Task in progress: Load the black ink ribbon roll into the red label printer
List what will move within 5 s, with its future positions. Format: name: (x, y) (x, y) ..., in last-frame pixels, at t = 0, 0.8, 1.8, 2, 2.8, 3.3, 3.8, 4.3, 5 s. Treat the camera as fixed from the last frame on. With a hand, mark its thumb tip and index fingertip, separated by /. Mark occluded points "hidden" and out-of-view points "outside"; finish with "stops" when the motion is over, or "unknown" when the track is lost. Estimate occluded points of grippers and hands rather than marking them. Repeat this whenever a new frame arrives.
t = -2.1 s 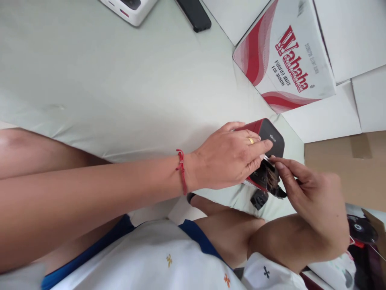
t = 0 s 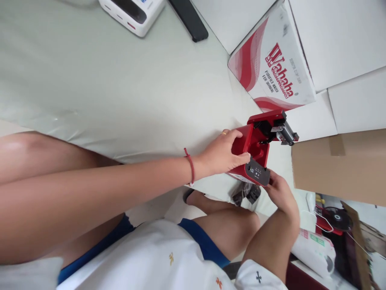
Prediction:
black ink ribbon roll: (254, 193) (254, 193) (257, 158) (258, 162) (259, 176) (269, 175) (269, 175) (269, 175) (256, 157)
left hand: (247, 156)/(243, 139) (247, 155)/(242, 144) (246, 155)/(241, 145) (245, 155)/(244, 143) (249, 182)/(256, 182) (235, 155)/(266, 145) (236, 152)/(252, 159) (245, 158)/(240, 164) (234, 155)/(241, 163)
right hand: (256, 179)/(255, 175) (260, 172)/(263, 170) (252, 153)/(241, 147) (256, 153)/(241, 149) (281, 146)/(281, 136) (268, 160)/(263, 158) (272, 166)/(264, 160) (267, 177)/(258, 170) (253, 148)/(247, 142)

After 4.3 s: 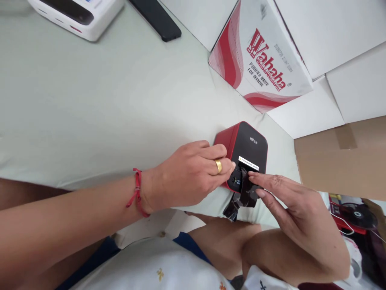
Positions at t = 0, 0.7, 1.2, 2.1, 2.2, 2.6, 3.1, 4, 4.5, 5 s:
black ink ribbon roll: (232, 207) (232, 207) (232, 207) (232, 207) (232, 207) (232, 207) (304, 199) (245, 174) (246, 176) (254, 194)
black ink ribbon roll: (249, 188) (244, 164) (242, 161) (266, 184) (265, 189) (260, 218) stops
left hand: (227, 168)/(225, 175) (216, 164)/(227, 173) (211, 161)/(224, 164) (218, 161)/(218, 162) (220, 161)/(220, 162) (226, 158)/(224, 157) (208, 156)/(211, 168) (232, 196)/(246, 196) (234, 198)/(246, 199) (230, 187)/(260, 188)
right hand: (259, 190)/(248, 180) (243, 152)/(237, 145) (241, 156)/(237, 148) (269, 177)/(265, 173) (264, 176)/(259, 170) (251, 181)/(246, 183) (299, 206)/(298, 189) (252, 157)/(240, 151) (275, 147)/(274, 129) (262, 174)/(248, 170)

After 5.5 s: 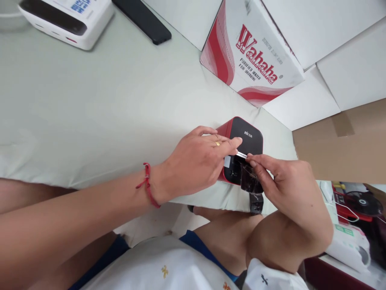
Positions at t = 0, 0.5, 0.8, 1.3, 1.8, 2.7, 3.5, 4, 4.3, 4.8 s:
black ink ribbon roll: (250, 177) (250, 177) (250, 177) (238, 156) (238, 154) (274, 162) (267, 178) (251, 200) stops
black ink ribbon roll: (256, 203) (256, 203) (256, 203) (256, 203) (256, 203) (256, 203) (256, 203) (356, 219) (248, 150) (241, 145)
left hand: (220, 151)/(243, 145) (227, 157)/(237, 122) (229, 158)/(225, 115) (230, 159)/(228, 123) (229, 160)/(228, 130) (230, 158)/(227, 132) (230, 158)/(228, 133) (230, 158)/(229, 133) (228, 159)/(227, 133) (227, 158)/(224, 133)
right hand: (255, 161)/(247, 166) (262, 153)/(253, 151) (257, 184)/(242, 172) (252, 157)/(241, 153) (239, 153)/(231, 143) (278, 165)/(276, 157) (268, 176)/(266, 171) (343, 216)/(320, 203) (250, 155)/(247, 142) (243, 150)/(239, 141)

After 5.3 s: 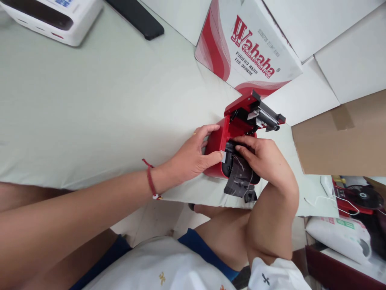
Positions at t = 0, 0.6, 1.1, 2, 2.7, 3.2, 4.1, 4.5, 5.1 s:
black ink ribbon roll: (250, 196) (250, 196) (250, 196) (250, 196) (250, 196) (250, 196) (250, 196) (250, 196) (245, 144)
black ink ribbon roll: (235, 151) (255, 173) (255, 173) (255, 173) (239, 154) (236, 149) (263, 169) (253, 196) (253, 196)
left hand: (224, 155)/(221, 129) (224, 155)/(222, 129) (220, 153)/(237, 132) (225, 157)/(234, 120) (224, 157)/(225, 124) (226, 157)/(224, 127) (227, 157)/(225, 130) stops
right hand: (239, 147)/(228, 141) (266, 127)/(272, 106) (260, 155)/(249, 150) (263, 161)/(252, 156) (243, 142)/(234, 137) (238, 147)/(229, 140) (266, 163)/(262, 157) unknown

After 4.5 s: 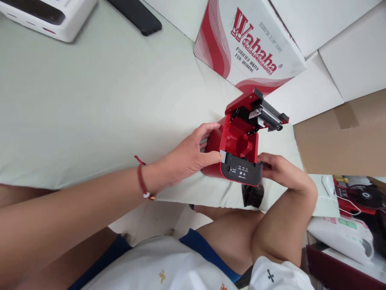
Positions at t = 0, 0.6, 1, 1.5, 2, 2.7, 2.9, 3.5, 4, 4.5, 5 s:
black ink ribbon roll: (247, 193) (245, 143) (236, 151) (240, 161) (240, 161) (250, 175) (250, 170) (250, 170) (250, 170) (236, 156) (237, 149)
left hand: (226, 157)/(224, 129) (225, 157)/(225, 130) (224, 156)/(224, 130) (223, 157)/(223, 130) (226, 173)/(245, 154) (232, 183)/(245, 178) (214, 153)/(240, 143) (225, 150)/(237, 145) (227, 153)/(225, 110) (223, 152)/(227, 113) (223, 154)/(228, 124)

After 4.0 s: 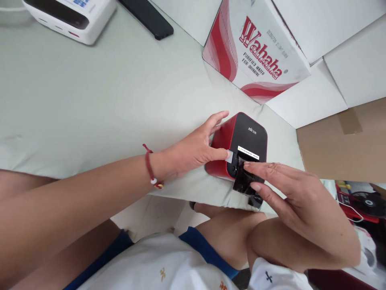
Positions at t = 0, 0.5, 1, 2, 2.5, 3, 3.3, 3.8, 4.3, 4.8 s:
black ink ribbon roll: (246, 177) (242, 157) (241, 150) (268, 159) (240, 190) (240, 190) (240, 190) hidden hidden hidden
black ink ribbon roll: (256, 200) (256, 200) (256, 200) (256, 200) (256, 200) (259, 169) (261, 145) (243, 148) (246, 174) (247, 178)
left hand: (233, 153)/(231, 113) (229, 153)/(234, 116) (229, 154)/(234, 126) (228, 155)/(233, 131) (229, 155)/(233, 131) (228, 156)/(231, 132) (229, 155)/(232, 131) (227, 154)/(230, 132) (228, 181)/(246, 177) (224, 174)/(254, 168)
right hand: (256, 183)/(243, 169) (254, 162)/(242, 156) (243, 150)/(234, 139) (271, 162)/(267, 156) (269, 167)/(267, 158) unknown

